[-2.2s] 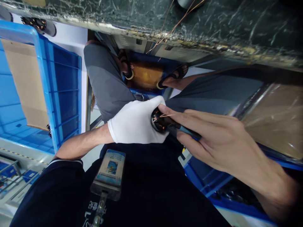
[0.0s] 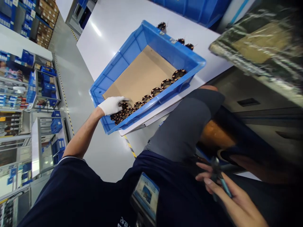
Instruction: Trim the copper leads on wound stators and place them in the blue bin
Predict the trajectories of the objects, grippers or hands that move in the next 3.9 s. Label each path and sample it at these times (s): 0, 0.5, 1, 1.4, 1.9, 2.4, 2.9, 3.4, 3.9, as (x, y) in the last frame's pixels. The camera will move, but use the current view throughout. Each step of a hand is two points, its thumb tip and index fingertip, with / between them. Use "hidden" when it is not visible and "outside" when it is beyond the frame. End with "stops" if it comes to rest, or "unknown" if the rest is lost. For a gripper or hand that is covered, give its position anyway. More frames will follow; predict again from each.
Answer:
copper-wound stator: hidden hidden outside outside (281, 179) (278, 204) (297, 224) (288, 225) outside
teal-handled wire cutters: (218, 174) (239, 201) outside outside outside outside outside outside outside
right hand: (203, 177)/(198, 166) (227, 215)/(217, 177) outside/(284, 209) outside (293, 209)/(279, 187) outside/(295, 207) outside outside outside

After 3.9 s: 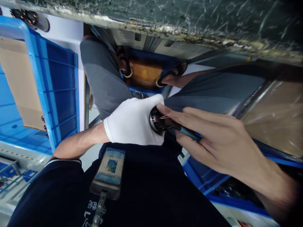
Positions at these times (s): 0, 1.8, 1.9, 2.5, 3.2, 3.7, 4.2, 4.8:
copper-wound stator: (159, 120) (47, 110) (46, 112) (50, 113) hidden hidden hidden hidden
teal-handled wire cutters: (179, 127) hidden hidden (27, 90) (26, 87) hidden hidden hidden
left hand: (162, 127)/(158, 119) (47, 111)/(50, 105) (41, 109)/(49, 104) (9, 109)/(22, 108) unknown

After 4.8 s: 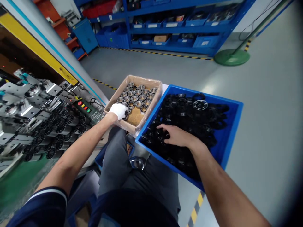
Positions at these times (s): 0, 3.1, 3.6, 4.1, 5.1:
steel stator core: (125, 114) hidden (96, 155) (122, 165) (109, 162)
steel stator core: hidden hidden (106, 174) (121, 180) (106, 176)
black plastic end cap: hidden (111, 177) (113, 190) (154, 147) (112, 176)
right hand: (164, 138)/(156, 128) (107, 172)/(104, 158) (103, 181)/(109, 164) (148, 146)/(143, 145) (113, 172)/(105, 156)

